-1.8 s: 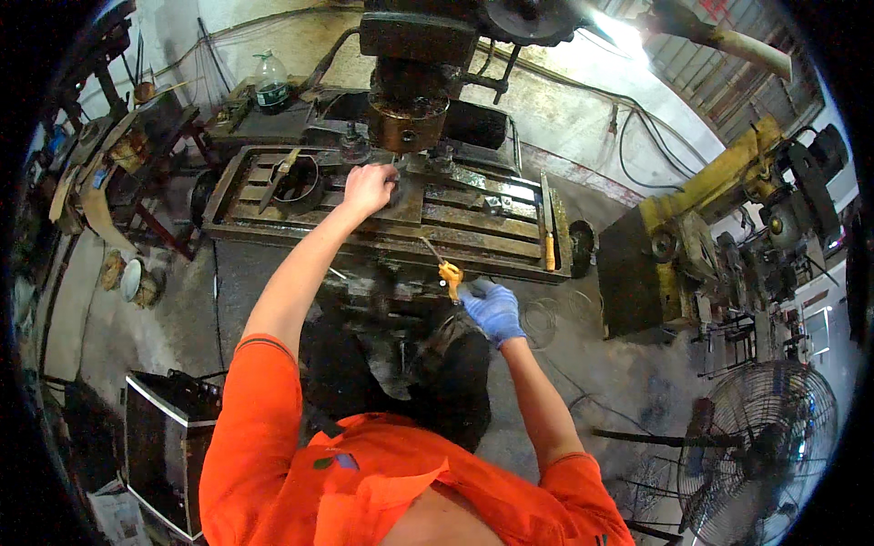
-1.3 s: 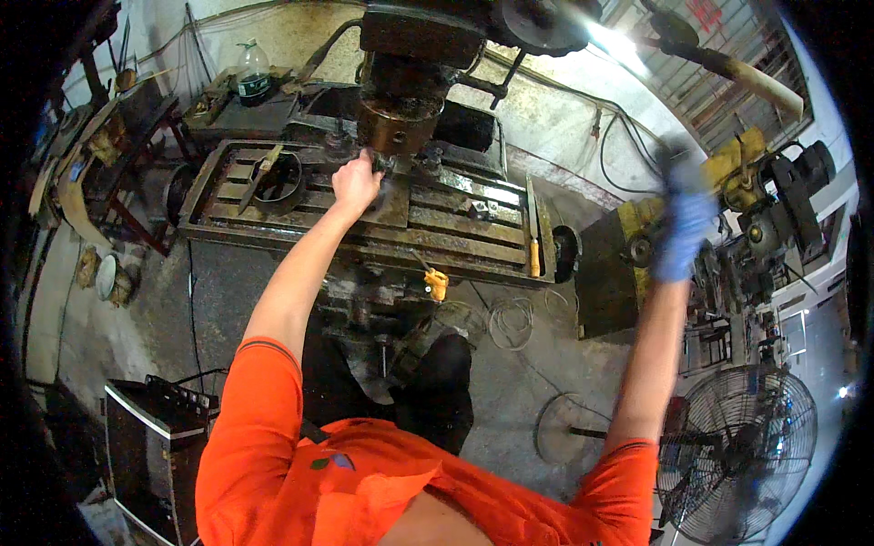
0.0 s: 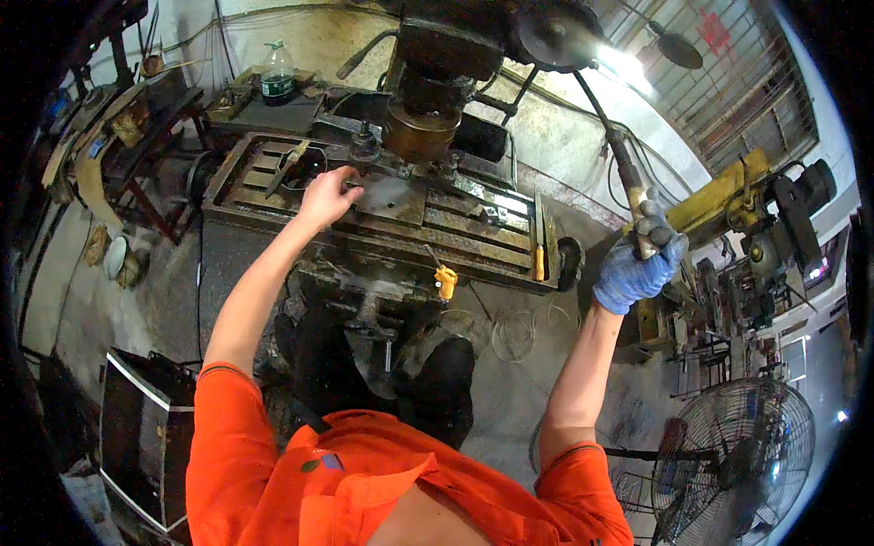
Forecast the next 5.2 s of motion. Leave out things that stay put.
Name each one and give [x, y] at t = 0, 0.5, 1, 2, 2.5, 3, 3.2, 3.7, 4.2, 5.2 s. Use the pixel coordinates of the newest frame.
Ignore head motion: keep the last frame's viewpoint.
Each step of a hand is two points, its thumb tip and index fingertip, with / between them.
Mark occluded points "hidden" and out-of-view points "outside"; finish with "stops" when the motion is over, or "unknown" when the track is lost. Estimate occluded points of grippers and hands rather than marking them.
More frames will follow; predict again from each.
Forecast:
orange air blow gun: [444, 277] [444, 277] [444, 277] [444, 277] [444, 277] [444, 277] [446, 276] [443, 250] [410, 224] [453, 261]
long machine feed lever: [624, 161] [612, 166] [636, 191] [658, 169] [707, 142] [707, 82] stops
small metal part: [351, 183] [285, 186] [115, 299] hidden hidden hidden hidden hidden hidden hidden
small metal part: hidden hidden hidden hidden hidden [85, 347] [118, 265] [168, 276] [197, 293] [385, 184]
left hand: [359, 193]/[354, 176] [292, 196]/[290, 182] [125, 299]/[119, 282] [138, 464]/[134, 464] [146, 471]/[136, 466] [79, 346]/[81, 331] [113, 268]/[116, 255] [158, 262]/[166, 258] [191, 281]/[197, 273] [380, 192]/[381, 185]
right hand: [680, 238]/[652, 234] [649, 237]/[629, 243] [661, 234]/[656, 225] [691, 209]/[692, 200] [741, 173]/[743, 162] [591, 236]/[588, 225] [447, 294]/[449, 293] [438, 275]/[462, 266] [411, 252]/[426, 254] [442, 275]/[449, 270]

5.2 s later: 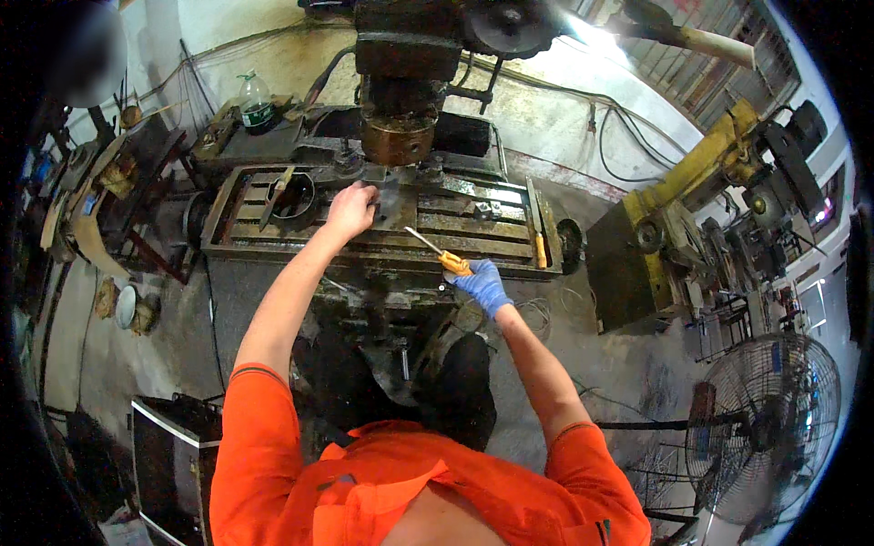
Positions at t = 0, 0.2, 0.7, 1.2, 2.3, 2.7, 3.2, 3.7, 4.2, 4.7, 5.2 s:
orange air blow gun: [452, 262] [446, 280] stops
long machine feed lever: [676, 35] [676, 35] [676, 35] [646, 85] [608, 145] [603, 151] [594, 156] [636, 162] [660, 142] [689, 113] [674, 92]
small metal part: [373, 197] [370, 198] [387, 178] [382, 180] [212, 263] [181, 297] [162, 310] [134, 468] hidden hidden hidden
left hand: [369, 206]/[369, 198] [368, 207]/[368, 199] [387, 187]/[374, 176] [385, 186]/[368, 172] [217, 259]/[214, 247] [185, 294]/[182, 279] [166, 309]/[161, 296] [144, 468]/[136, 463] [198, 526]/[193, 519] [198, 535]/[189, 528] [195, 530]/[183, 521]
right hand: [444, 277]/[450, 271] [450, 286]/[462, 281] [543, 252]/[546, 248] [733, 145]/[718, 121] [666, 208]/[642, 186] [654, 220]/[629, 204] [640, 216]/[616, 216] [649, 186]/[660, 182] [679, 164]/[688, 158] [714, 135]/[711, 123] [720, 130]/[725, 108]

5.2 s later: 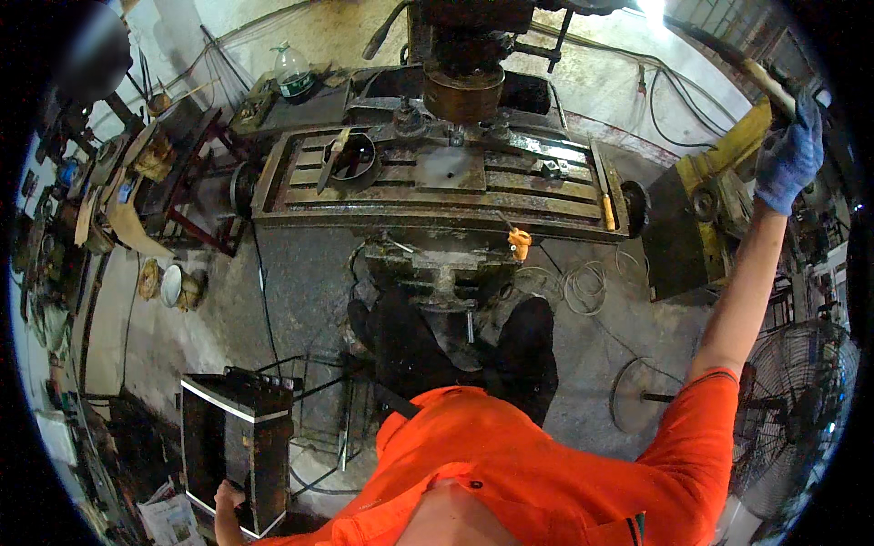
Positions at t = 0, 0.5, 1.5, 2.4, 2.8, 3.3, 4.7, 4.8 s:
orange air blow gun: [518, 240] [509, 239] [478, 178] [515, 241] stops
long machine feed lever: [747, 67] [743, 28] [743, 28] [743, 28] [743, 28] [738, 24] [701, 92] [701, 92]
small metal part: hidden [183, 467] [283, 270] [438, 152] [452, 138] [450, 135] hidden hidden
left hand: [242, 501]/[231, 493] [194, 446]/[189, 444] [275, 262]/[279, 263] [438, 161]/[436, 151] [454, 147]/[446, 136] [447, 145]/[431, 134] [334, 170]/[337, 163] [336, 173]/[338, 169]
right hand: [787, 109]/[790, 89] [520, 262]/[523, 253] [484, 205]/[499, 204] [514, 250]/[525, 240] [576, 262]/[583, 255] unknown

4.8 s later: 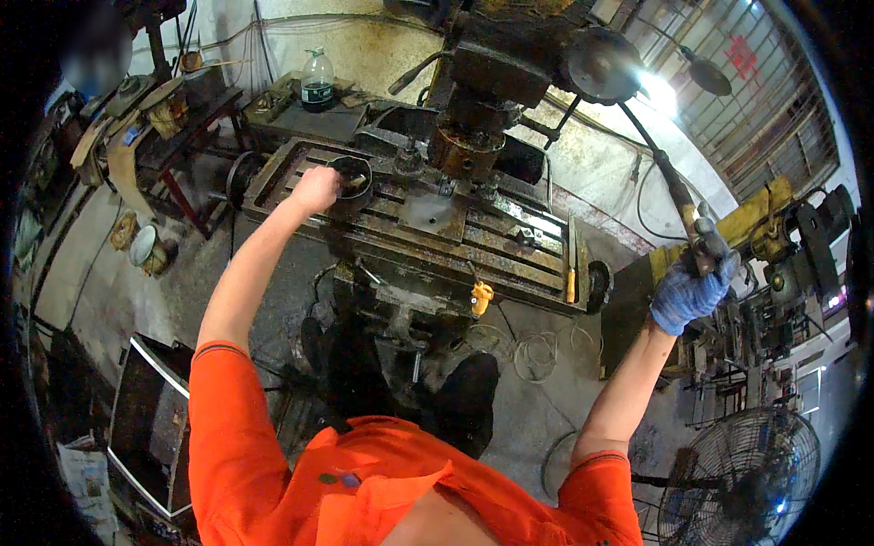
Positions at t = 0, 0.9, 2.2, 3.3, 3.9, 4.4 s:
long machine feed lever: [676, 186] [682, 192] [648, 197] [693, 212] [720, 183] [730, 149]
wooden-handled oil brush: [347, 183] [377, 186] [343, 171] [342, 179] stops
left hand: [332, 188]/[336, 185] [352, 185]/[360, 186] [333, 191]/[335, 176] [150, 434]/[143, 429] [163, 460]/[158, 445] [159, 467]/[155, 461]
right hand: [718, 250]/[707, 236] [723, 249]/[706, 227] [687, 275]/[661, 264] [700, 226]/[710, 235] [771, 220]/[774, 196] [637, 287]/[635, 276]

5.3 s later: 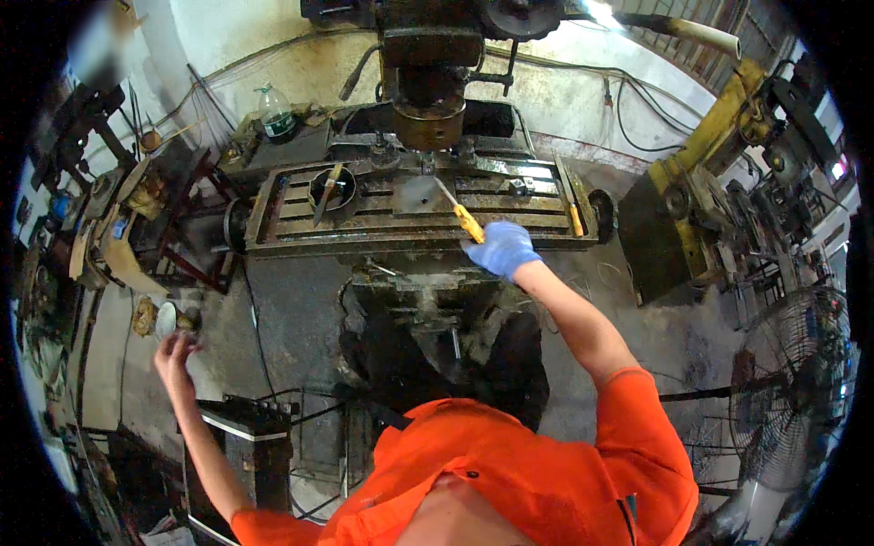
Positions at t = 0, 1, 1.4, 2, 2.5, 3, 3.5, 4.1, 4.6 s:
orange air blow gun: [466, 221] [501, 226] [489, 254] stops
long machine feed lever: [662, 23] [662, 23] [662, 23] [642, 9] [606, 80] [613, 99] [613, 115] [607, 115] [660, 114]
small metal part: [187, 340] [414, 182] [424, 172] [425, 163] [422, 167] [388, 187] [363, 193] [291, 225] hidden
left hand: [180, 337]/[181, 332] [415, 190]/[414, 179] [425, 181]/[421, 171] [428, 172]/[409, 161] [424, 175]/[405, 162] [399, 189]/[389, 183] [377, 193]/[368, 186] [303, 231]/[292, 220] [243, 502]/[232, 502]
right hand: [471, 244]/[490, 244] [502, 247]/[504, 235] [501, 268]/[509, 260] [747, 33]/[728, 12] [711, 141]/[681, 139] [693, 161]/[668, 166] [675, 173]/[651, 173] [662, 161]/[652, 150] [687, 133]/[692, 129]

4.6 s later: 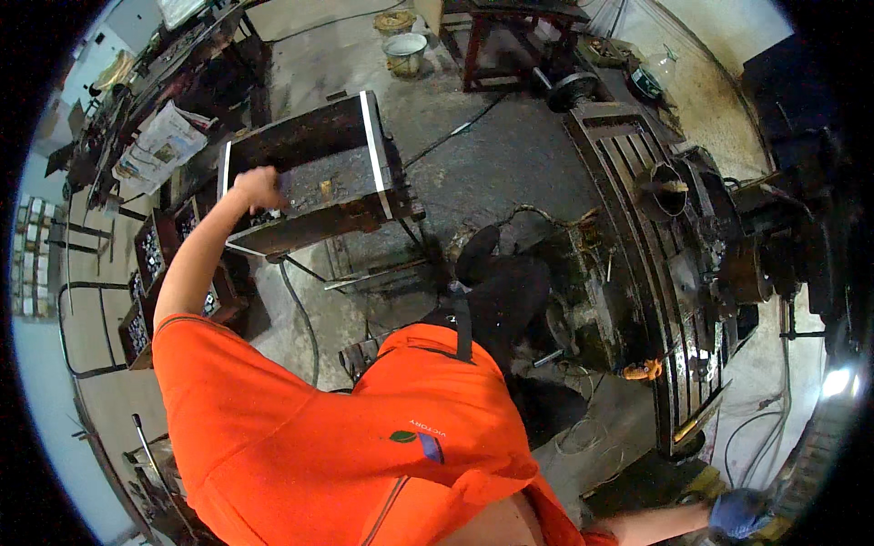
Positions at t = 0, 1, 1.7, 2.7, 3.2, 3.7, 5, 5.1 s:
orange air blow gun: [646, 370] [646, 370] [685, 384] [667, 371] [642, 361] stops
small metal part: hidden [365, 87] [556, 144] [670, 278] [686, 263] [699, 264] stops
left hand: [279, 199]/[271, 186] [362, 75]/[375, 70] [557, 129]/[558, 129] [671, 275]/[669, 271] [681, 265]/[687, 261] [691, 266]/[697, 260] stops

